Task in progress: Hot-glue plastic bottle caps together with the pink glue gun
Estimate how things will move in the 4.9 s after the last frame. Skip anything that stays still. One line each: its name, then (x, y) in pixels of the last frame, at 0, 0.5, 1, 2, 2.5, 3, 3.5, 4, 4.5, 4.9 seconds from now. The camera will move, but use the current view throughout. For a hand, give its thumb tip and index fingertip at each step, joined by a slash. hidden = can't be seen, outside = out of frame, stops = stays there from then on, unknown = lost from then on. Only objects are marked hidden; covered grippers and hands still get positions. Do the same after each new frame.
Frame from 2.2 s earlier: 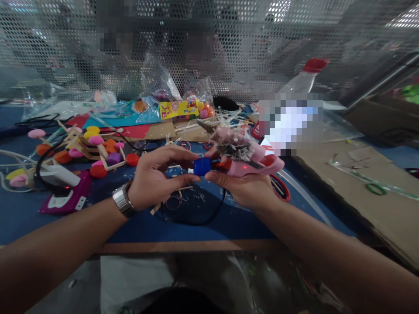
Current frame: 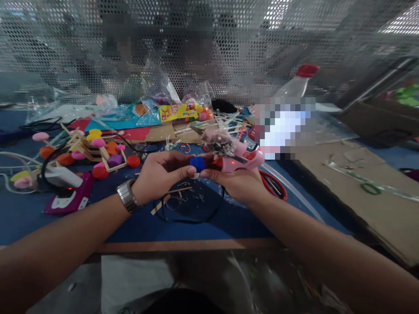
pink hot glue gun: (231, 155) (229, 155) (227, 155) (222, 156) (229, 155) (229, 152) (224, 149) (217, 152) (231, 143) (231, 143)
left hand: (201, 171)/(191, 165) (200, 163)/(197, 160) (197, 160)/(197, 167) (203, 168)/(198, 168) (197, 170)/(196, 159) (194, 166)/(193, 153) (195, 164)/(193, 162) (189, 161)/(190, 163) (181, 154)/(184, 152) (165, 139)/(171, 139)
right hand: (197, 171)/(200, 159) (195, 170)/(195, 155) (195, 168)/(200, 158) (190, 172)/(192, 147) (196, 168)/(199, 157) (201, 160)/(207, 160) (199, 160)/(200, 152) (195, 166)/(197, 158) (225, 151)/(223, 144) (214, 153)/(216, 147)

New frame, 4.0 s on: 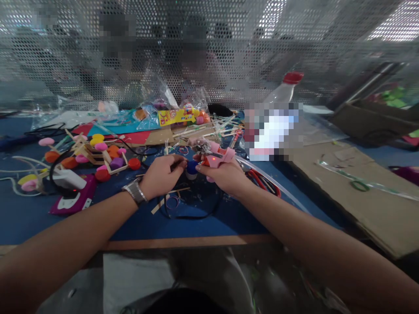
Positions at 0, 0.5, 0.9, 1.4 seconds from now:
pink hot glue gun: (213, 154) (225, 146) stops
left hand: (187, 162)/(188, 165) (179, 156)/(182, 154) (164, 143)/(169, 142) (169, 150)/(173, 147)
right hand: (193, 168)/(195, 160) (220, 153)/(218, 147) (210, 155)/(212, 149) (213, 164)/(210, 152)

